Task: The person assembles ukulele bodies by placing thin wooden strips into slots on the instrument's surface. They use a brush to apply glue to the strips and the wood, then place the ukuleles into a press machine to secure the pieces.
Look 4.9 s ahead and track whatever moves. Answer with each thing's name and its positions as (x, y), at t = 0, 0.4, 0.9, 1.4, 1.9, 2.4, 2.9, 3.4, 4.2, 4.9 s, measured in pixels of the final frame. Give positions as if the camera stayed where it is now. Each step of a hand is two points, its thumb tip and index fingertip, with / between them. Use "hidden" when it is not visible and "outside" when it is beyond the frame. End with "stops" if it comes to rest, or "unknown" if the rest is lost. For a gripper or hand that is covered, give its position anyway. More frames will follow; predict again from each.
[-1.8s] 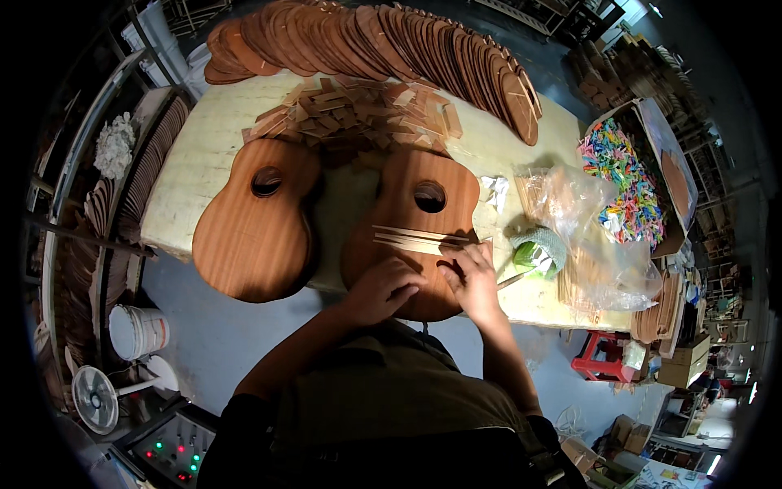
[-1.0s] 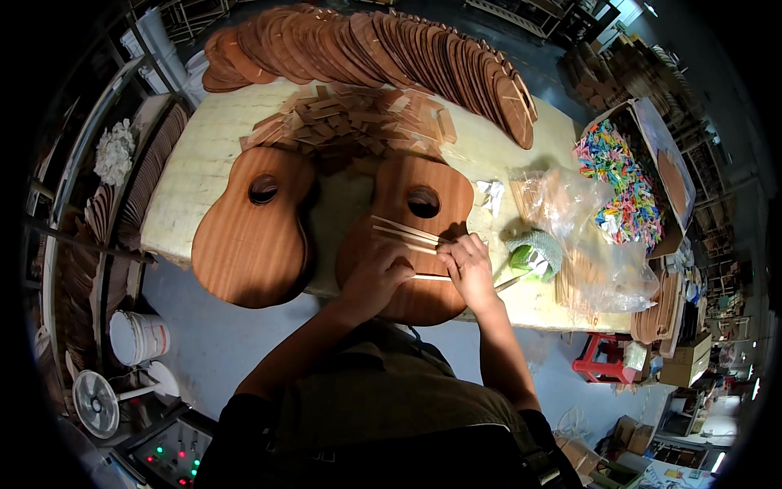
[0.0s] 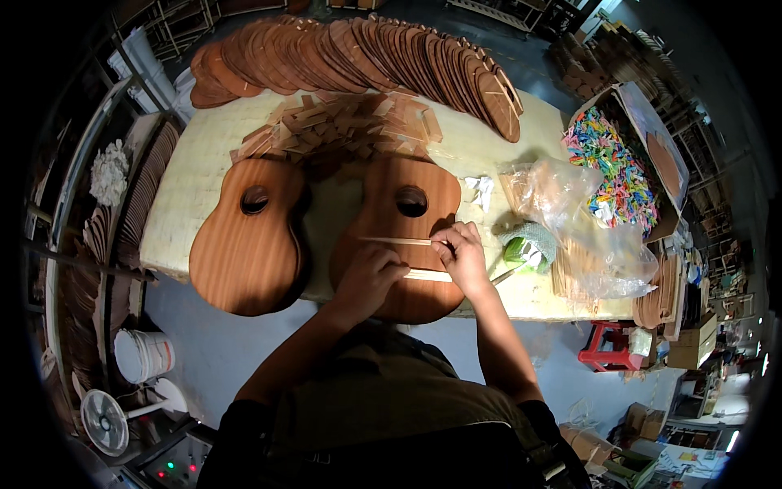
thin pale wooden strip: (400, 241) (425, 269) (431, 269) (432, 250) (483, 270) (462, 241) (458, 243) (436, 256) (411, 212) (411, 184)
thin pale wooden strip: (418, 273) (422, 271) (426, 270) (427, 250) (474, 269) (457, 241) (454, 243) (433, 256) (404, 231) (382, 209)
thin pale wooden strip: (418, 275) (418, 273) (416, 272) (417, 249) (463, 268) (450, 239) (447, 241) (425, 255) (401, 234) (380, 212)
thin pale wooden strip: (418, 278) (418, 275) (417, 273) (418, 249) (461, 267) (449, 239) (446, 241) (424, 255) (400, 235) (380, 212)
glue brush: (511, 271) (495, 280) (538, 279) (535, 275) (520, 255) (455, 310) (466, 294) (515, 278) (507, 273) (507, 273)
left hand: (400, 276)/(405, 269) (400, 276)/(400, 269) (395, 275)/(400, 267) (409, 254)/(413, 244) (457, 261)/(464, 279) (443, 235)/(453, 245) (440, 235)/(454, 243) (416, 251)/(430, 260) (398, 237)/(406, 224) (383, 209)/(373, 201)
right hand: (438, 247)/(438, 240) (496, 271)/(509, 266) (535, 292)/(541, 282) (537, 282)/(538, 278) (520, 282)/(523, 266) (472, 323)/(478, 308) (471, 302)/(471, 288) (512, 275)/(517, 272) (438, 239)/(437, 234) (454, 211)/(466, 185)

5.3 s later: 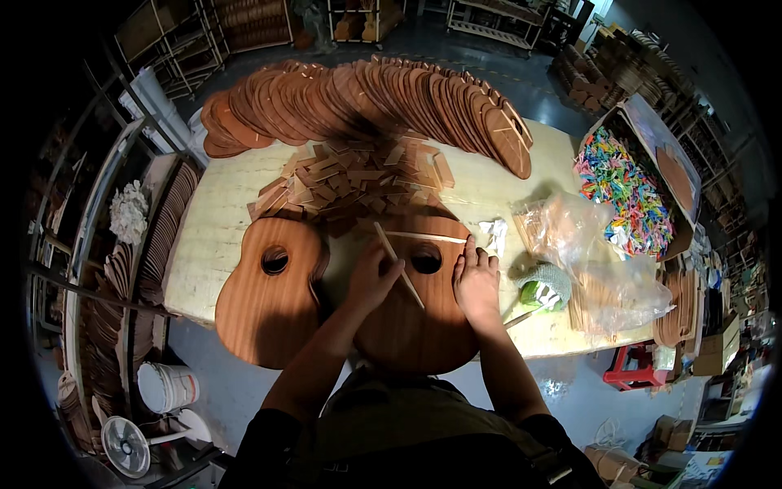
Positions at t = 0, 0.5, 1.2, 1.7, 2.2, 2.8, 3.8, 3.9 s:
thin pale wooden strip: (400, 265) (396, 263) (415, 275) stops
thin pale wooden strip: (398, 265) (396, 263) (388, 296) (393, 300) (378, 295) (277, 235) (286, 241) (286, 241)
thin pale wooden strip: (398, 265) (396, 262) (388, 295) (393, 300) (377, 297) (261, 260) (250, 280) (251, 283)
left hand: (402, 263)/(392, 255) (397, 264)/(390, 257) (390, 296)/(376, 275) (391, 299)/(379, 273) (374, 302)/(375, 288) (264, 260)/(259, 261) (249, 283)/(254, 284) (249, 285)/(254, 284)
right hand: (461, 261)/(474, 239) (460, 259)/(467, 241) (457, 283)/(449, 274) (462, 298)/(474, 277) (423, 305)/(425, 291) (316, 246)/(307, 233) (265, 296)/(268, 293) (268, 296)/(270, 293)

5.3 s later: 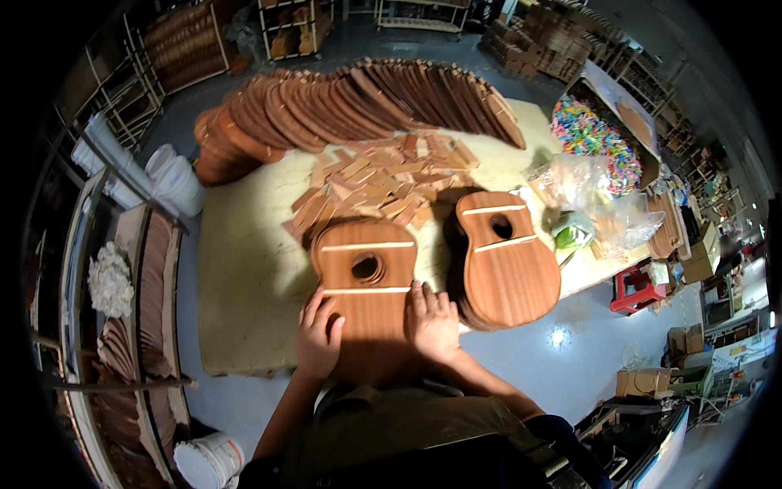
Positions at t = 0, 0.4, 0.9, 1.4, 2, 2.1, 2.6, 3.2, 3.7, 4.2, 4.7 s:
small flat wooden plate: hidden hidden hidden (464, 175) hidden hidden hidden (528, 279) (506, 293) (474, 280) (468, 279)
small flat wooden plate: hidden hidden hidden (467, 178) hidden hidden hidden (508, 287) (512, 293) (479, 279) (472, 278)
left hand: (339, 321)/(333, 300) (345, 331)/(338, 318) (366, 328)/(359, 317) (398, 299)/(396, 286) (499, 297)/(505, 289) (495, 303)/(502, 295) (513, 301)/(525, 287) (509, 287)/(506, 281) (506, 286)/(506, 272) (482, 272)/(467, 250) (473, 271)/(458, 250)
right hand: (413, 311)/(421, 284) (466, 197)/(467, 191) (395, 198)/(404, 202) (496, 190)/(499, 189) (524, 332)/(524, 319) (527, 331)/(528, 321) (533, 304)/(530, 293) (544, 297)/(547, 288) (519, 294)/(517, 287) (527, 255)/(530, 235) (528, 254)/(530, 238)

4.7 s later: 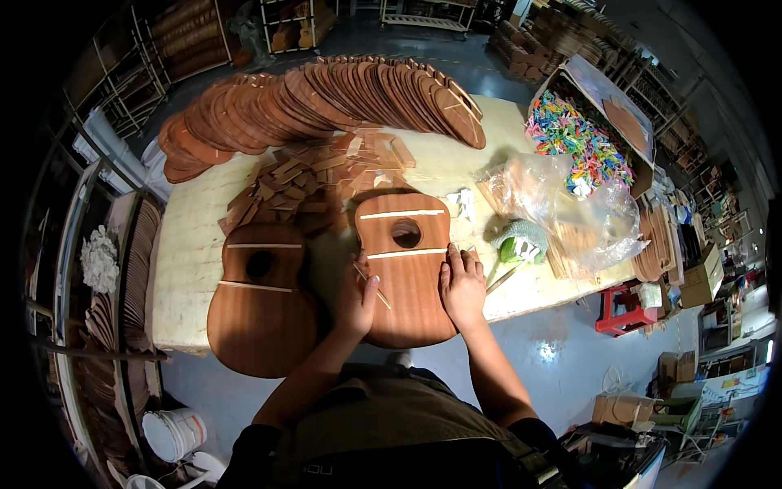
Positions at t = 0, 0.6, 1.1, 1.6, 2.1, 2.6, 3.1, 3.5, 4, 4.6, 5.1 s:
glue brush: (503, 278) (517, 278) (532, 261) (534, 272) (510, 289) (489, 311) (456, 310) (429, 338) (435, 315) (453, 262) (436, 273)
small flat wooden plate: (373, 286) (388, 293) (402, 288) (451, 308) (451, 308) (461, 306) (411, 317) (400, 303) (404, 299) (419, 288) (413, 289)
small flat wooden plate: (373, 286) (388, 293) (402, 289) (396, 292) (396, 295) (412, 307) (403, 314) (392, 305) (381, 306) (399, 310) (368, 307)
left hand: (373, 279)/(361, 255) (383, 294)/(384, 270) (398, 286)/(413, 278) (393, 294)/(401, 282) (395, 295)/(405, 285) (406, 309)/(421, 295) (396, 314)/(422, 307) (385, 299)/(413, 297) (383, 311)/(390, 307) (403, 325)/(392, 301) (362, 304)/(375, 295)
right hand: (448, 266)/(454, 247) (506, 283)/(507, 282) (540, 269)/(537, 261) (537, 277)/(536, 272) (515, 294)/(503, 299) (466, 329)/(462, 336) (466, 330)/(465, 327) (445, 345)/(454, 333) (436, 322)/(437, 317) (447, 290)/(453, 286) (441, 294)/(443, 298)

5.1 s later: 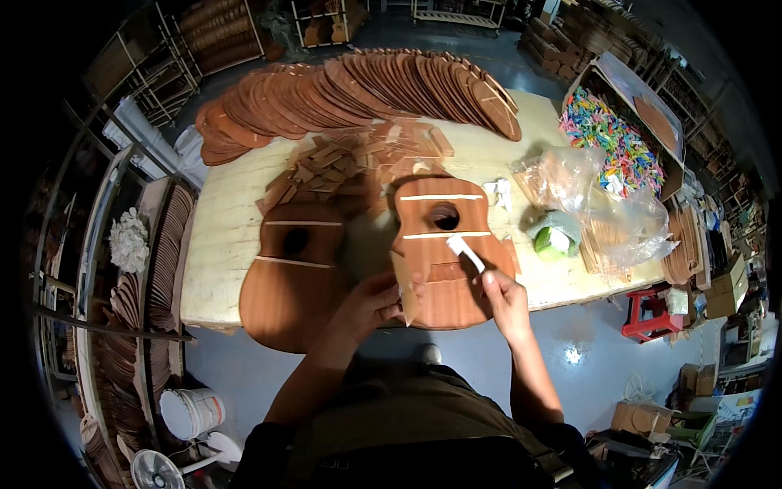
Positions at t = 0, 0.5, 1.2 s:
glue brush: (472, 258) (331, 316) (341, 280)
small flat wooden plate: (404, 287) (315, 281) (302, 303)
left hand: (398, 284)/(411, 276) (303, 280)/(327, 278) (274, 320)/(279, 308)
right hand: (476, 278)/(478, 283) (349, 321)/(357, 308) (329, 309)/(335, 310)

